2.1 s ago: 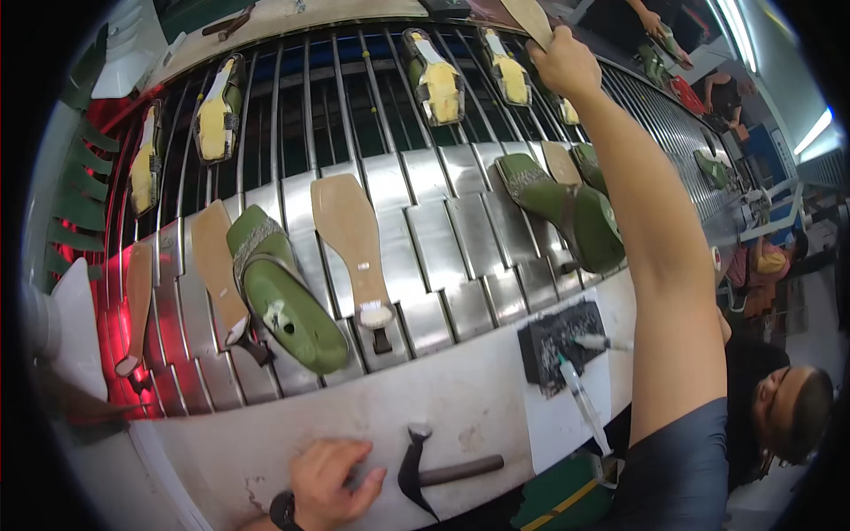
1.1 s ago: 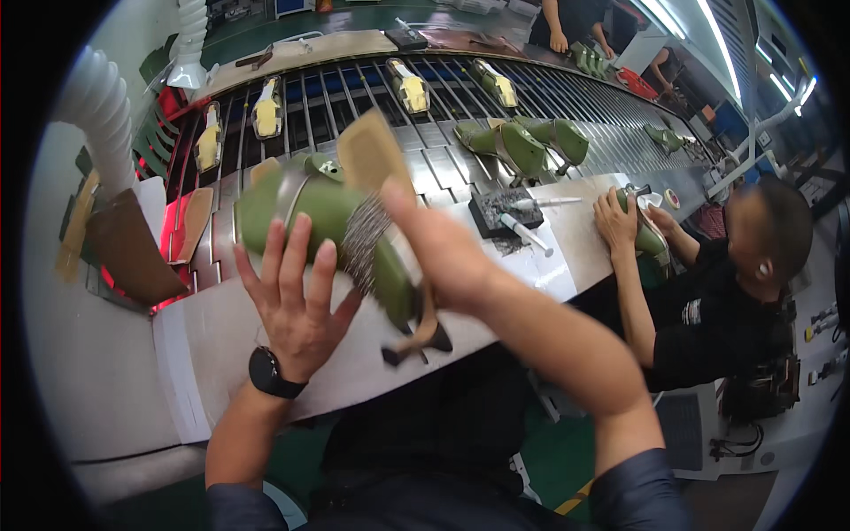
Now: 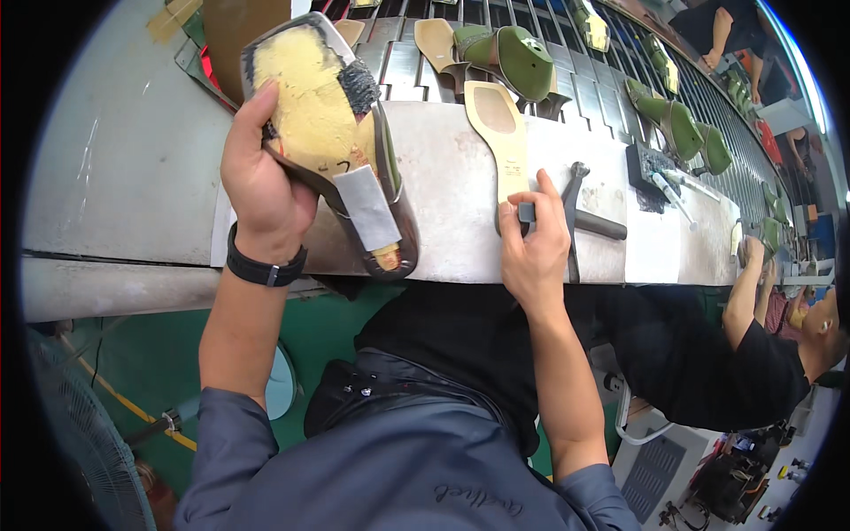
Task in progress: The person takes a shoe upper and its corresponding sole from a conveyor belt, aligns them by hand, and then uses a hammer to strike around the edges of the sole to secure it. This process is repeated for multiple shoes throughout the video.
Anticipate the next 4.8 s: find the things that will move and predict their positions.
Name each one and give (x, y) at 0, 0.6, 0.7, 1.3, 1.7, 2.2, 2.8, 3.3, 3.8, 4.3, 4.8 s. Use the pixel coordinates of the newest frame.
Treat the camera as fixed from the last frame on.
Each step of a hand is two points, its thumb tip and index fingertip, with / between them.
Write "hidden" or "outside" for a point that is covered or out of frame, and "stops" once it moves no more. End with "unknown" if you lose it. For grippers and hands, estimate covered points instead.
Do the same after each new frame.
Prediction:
metallic shoe upper on green last: (329, 139) (422, 144) (427, 152) (455, 171) (457, 173) (482, 172) (468, 192) (419, 209) (351, 229) (337, 223) (371, 230)
tan sole with heel: (503, 149) (549, 263) (569, 278) (428, 253) (425, 249) (455, 230) (505, 159) (375, 260) (298, 276) (252, 232) (278, 221)
left hand: (263, 86)/(308, 64) (363, 43)/(398, 10) (387, 54)/(412, 1) (391, 257)/(470, 104) (389, 140)/(461, 98) (320, 65)/(493, 84) (452, 64)/(513, 23) (261, 126)/(347, 122) (278, 173)/(228, 157) (232, 132)/(210, 117) (277, 147)/(254, 114)
right hand: (509, 206)/(525, 195) (545, 296)/(519, 291) (546, 307)/(520, 293) (457, 286)/(416, 297) (450, 286)/(417, 304) (499, 258)/(440, 249) (549, 176)/(489, 187) (403, 299)/(399, 322) (302, 332)/(328, 326) (325, 288)/(342, 282) (336, 285)/(382, 272)

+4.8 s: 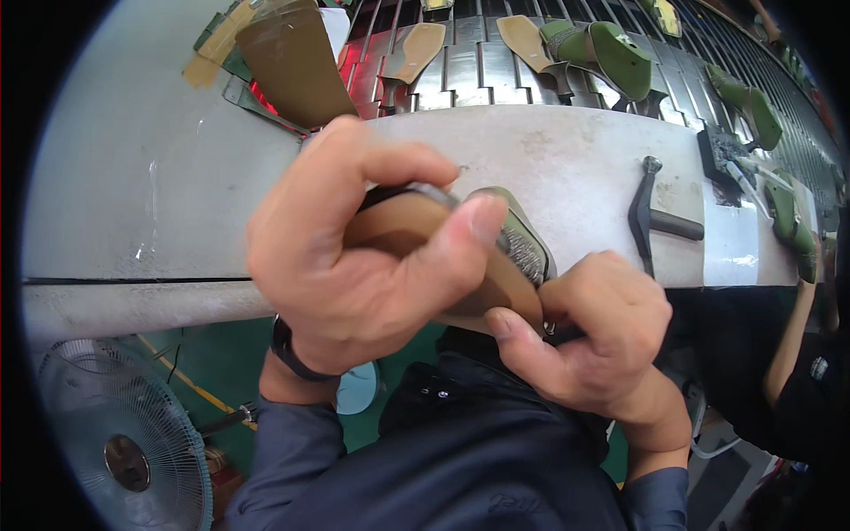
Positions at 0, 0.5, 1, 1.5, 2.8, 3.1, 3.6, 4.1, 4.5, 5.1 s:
metallic shoe upper on green last: (505, 242) (601, 192) (486, 242) (458, 244) (498, 237) (503, 238) (499, 238) (508, 225) (509, 226) (501, 203)
tan sole with heel: (458, 265) (589, 224) (515, 263) (478, 256) (534, 237) (537, 238) (532, 240) (505, 269) (500, 273) (517, 243)
left hand: (463, 203)/(428, 166) (422, 156)/(493, 166) (447, 140)/(518, 163) (393, 168)/(508, 166) (522, 90)/(527, 120) (517, 86)/(526, 118) (521, 92)/(521, 131) (485, 300)/(455, 207) (492, 303)/(480, 222) (520, 290)/(500, 222)
right hand: (502, 311)/(545, 301) (718, 222)/(693, 190) (530, 253)/(541, 171) (486, 226)/(485, 198) (510, 188)/(546, 204) (516, 195)/(532, 167) (489, 194)/(506, 169) (550, 253)/(560, 181) (536, 262)/(548, 190) (524, 232)/(528, 161)

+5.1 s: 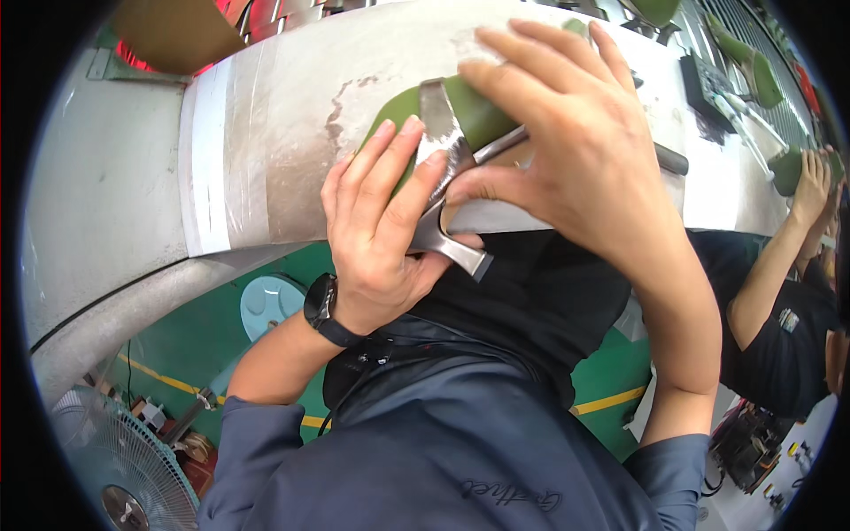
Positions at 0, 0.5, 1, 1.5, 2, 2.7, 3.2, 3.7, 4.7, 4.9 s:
metallic shoe upper on green last: (445, 126) (522, 102) (534, 101) (542, 97) (533, 99) (518, 87) (629, 150) (460, 182) (454, 139) (447, 140)
tan sole with heel: (471, 183) (529, 150) (562, 124) (563, 125) (546, 132) (535, 130) (688, 156) (550, 208) (517, 146) (513, 145)
cobbler's hammer: (651, 149) (622, 156) (692, 54) (670, 133) (664, 167) (570, 208) (729, 416) (664, 319) (622, 351) (603, 359)
left hand: (477, 246)/(446, 154) (543, 138)/(561, 16) (534, 149)/(561, 23) (532, 157)/(564, 21) (527, 148)/(558, 22) (548, 100)/(530, 15) (676, 230)/(750, 33) (574, 320)/(585, 228) (511, 230)/(518, 200) (510, 231)/(517, 201)
right hand: (481, 167)/(487, 66) (635, 156)/(620, 110) (648, 31)/(636, 24) (649, 114)/(643, 87) (604, 148)/(613, 101) (511, 204)/(513, 162) outside/(794, 402) (645, 339)/(646, 273) (551, 337)/(553, 301) (550, 352)/(558, 309)

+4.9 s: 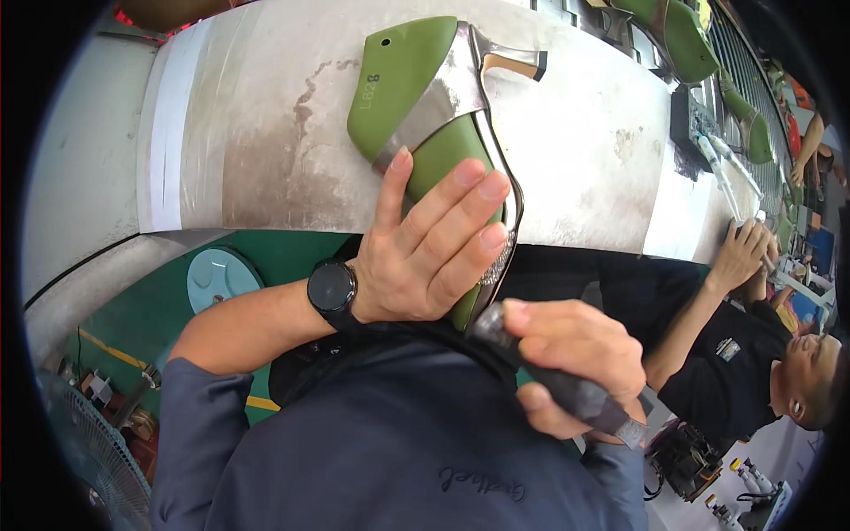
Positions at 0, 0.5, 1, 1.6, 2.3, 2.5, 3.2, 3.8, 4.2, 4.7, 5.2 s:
metallic shoe upper on green last: (432, 139) (432, 136) (443, 154) (440, 153) (414, 142) (415, 138) outside outside stops
tan sole with heel: (502, 157) (502, 161) (515, 179) (511, 165) (479, 150) (481, 146) (481, 28) hidden hidden hidden hidden
cobbler's hammer: (560, 378) (628, 214) (600, 96) (610, 100) (596, 345) (588, 269) (570, 156) stops
left hand: (482, 245)/(500, 218) (487, 268)/(503, 250) (489, 301)/(515, 270) (488, 299)/(508, 271) (468, 242)/(482, 223) (465, 242)/(478, 217) outside (504, 88)/(509, 62) (505, 109)/(512, 73) (498, 107)/(503, 77) (466, 57)/outside
right hand: (514, 373)/(528, 333) (595, 210)/(582, 168) (561, 64)/(539, 66) (558, 100)/(534, 92) (588, 392)/(601, 305) (630, 286)/(627, 229) (678, 62)/(602, 7) outside outside outside unknown

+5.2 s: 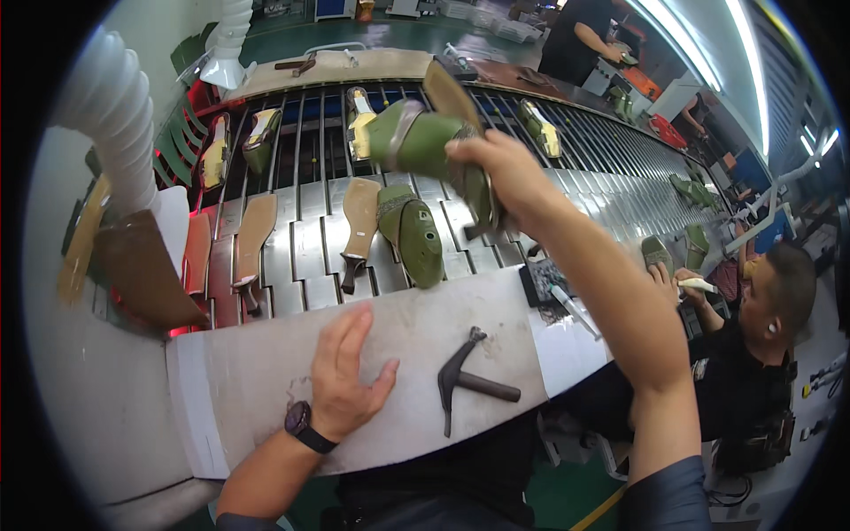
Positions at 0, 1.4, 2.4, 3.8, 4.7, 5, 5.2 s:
metallic shoe upper on green last: (432, 149) (242, 402) (236, 402) (318, 513) (337, 482) (333, 484) (327, 489)
tan sole with heel: (456, 113) (411, 338) (419, 434) (398, 481) (435, 411) (431, 408) (422, 419)
left hand: (388, 357)/(372, 317) (265, 463)/(226, 381) (170, 401)/(181, 346) outside/(353, 474) (265, 480)/(365, 373) (314, 510)/(352, 380) (314, 515)/(338, 401)
right hand: (453, 146)/(458, 157) (429, 252)/(427, 256) (464, 477)/(450, 459) (395, 530)/(372, 527) (433, 459)/(384, 454) (427, 462)/(385, 457) (414, 478)/(380, 469)

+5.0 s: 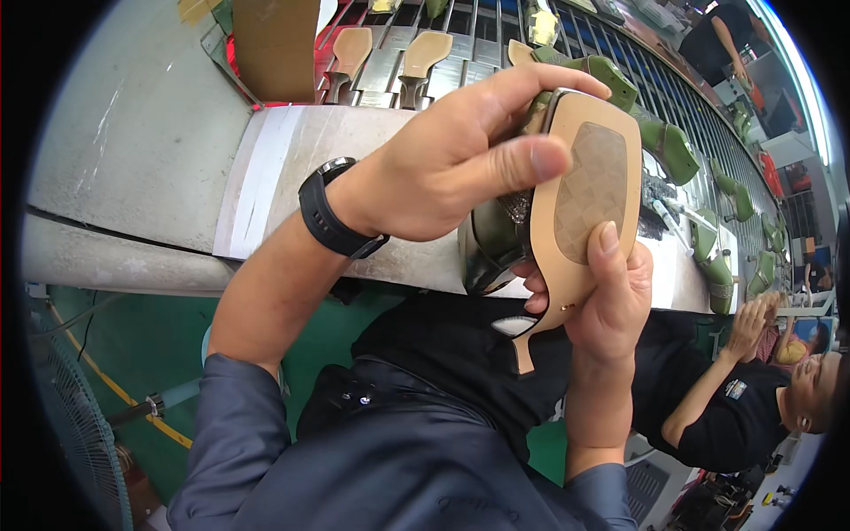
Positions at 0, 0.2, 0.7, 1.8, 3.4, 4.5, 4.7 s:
metallic shoe upper on green last: (502, 212) (493, 215) (423, 239) (393, 229) (420, 248) (444, 244) (446, 246)
tan sole with heel: (578, 212) (566, 219) (444, 318) (322, 271) (451, 279) (495, 260) (499, 260)
left hand: (571, 141)/(596, 90) (555, 159)/(582, 98) (457, 243)/(394, 209) (322, 169)/(291, 152) (393, 151)/(477, 187) (516, 130)/(509, 150) (516, 134)/(509, 148)
right hand: (607, 216)/(546, 221) (593, 227)/(535, 233) (429, 345)/(430, 345) (404, 299)/(431, 296) (476, 261)/(473, 222) (465, 195)/(490, 222) (466, 200)/(500, 227)

